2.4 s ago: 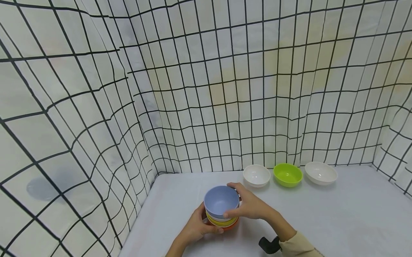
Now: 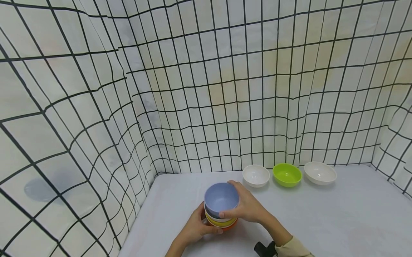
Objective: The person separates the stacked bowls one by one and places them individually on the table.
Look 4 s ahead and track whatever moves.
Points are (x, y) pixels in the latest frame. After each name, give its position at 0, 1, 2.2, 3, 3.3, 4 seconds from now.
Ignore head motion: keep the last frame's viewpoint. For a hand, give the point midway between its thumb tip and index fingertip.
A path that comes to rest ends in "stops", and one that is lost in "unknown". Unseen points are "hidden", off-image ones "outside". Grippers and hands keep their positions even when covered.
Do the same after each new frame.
blue bowl: (221, 199) (229, 191) (284, 190) (316, 194) (320, 195) (331, 195)
right hand: (215, 195) (223, 189) (278, 189) (310, 191) (315, 191) (327, 192)

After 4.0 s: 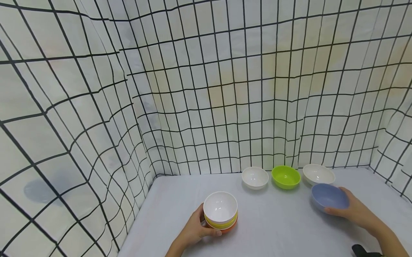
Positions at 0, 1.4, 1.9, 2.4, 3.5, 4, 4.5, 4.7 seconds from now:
right hand: (325, 194) (329, 189) (307, 184) (273, 198) (221, 206) (216, 204) stops

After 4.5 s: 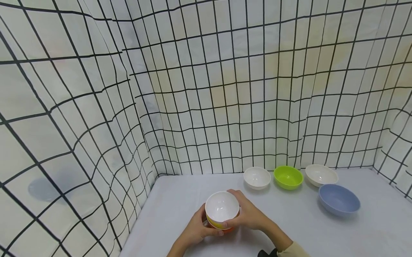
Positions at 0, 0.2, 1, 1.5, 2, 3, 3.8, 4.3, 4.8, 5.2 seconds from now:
white bowl: (222, 207) (222, 206) (233, 195) (240, 190) (257, 191) (290, 199) (298, 204) stops
right hand: (216, 205) (216, 205) (226, 194) (233, 189) (250, 190) (283, 198) (292, 202) stops

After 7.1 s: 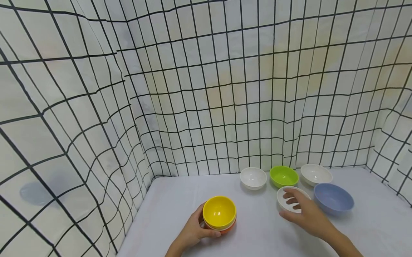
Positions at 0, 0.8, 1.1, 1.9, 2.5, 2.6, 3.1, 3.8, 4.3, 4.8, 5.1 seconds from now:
yellow bowl: (220, 212) (220, 212) (220, 212) (219, 212) (219, 212) (219, 212) (219, 211) (224, 205) (227, 201) (235, 195) (239, 193)
right hand: (271, 200) (226, 212) (219, 211) (213, 209) (212, 209) (212, 209) (212, 209) (217, 203) (221, 200) (229, 193) (233, 191)

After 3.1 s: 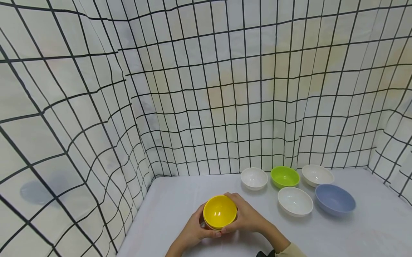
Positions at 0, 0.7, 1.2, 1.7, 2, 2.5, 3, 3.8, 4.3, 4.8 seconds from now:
yellow bowl: (220, 211) (224, 206) (228, 202) (236, 195) (240, 193) (246, 194) (250, 199) (255, 203) stops
right hand: (213, 210) (218, 204) (222, 200) (230, 193) (234, 191) (239, 192) (244, 197) (247, 201) (249, 202) (251, 201)

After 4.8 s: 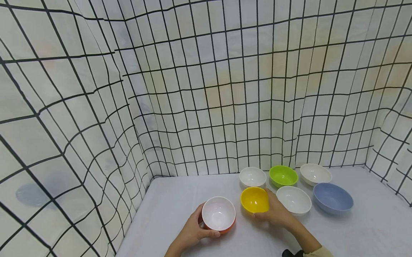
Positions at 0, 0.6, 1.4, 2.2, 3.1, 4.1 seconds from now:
right hand: (249, 201) (250, 200) (248, 195) (223, 210) (215, 211) (213, 213)

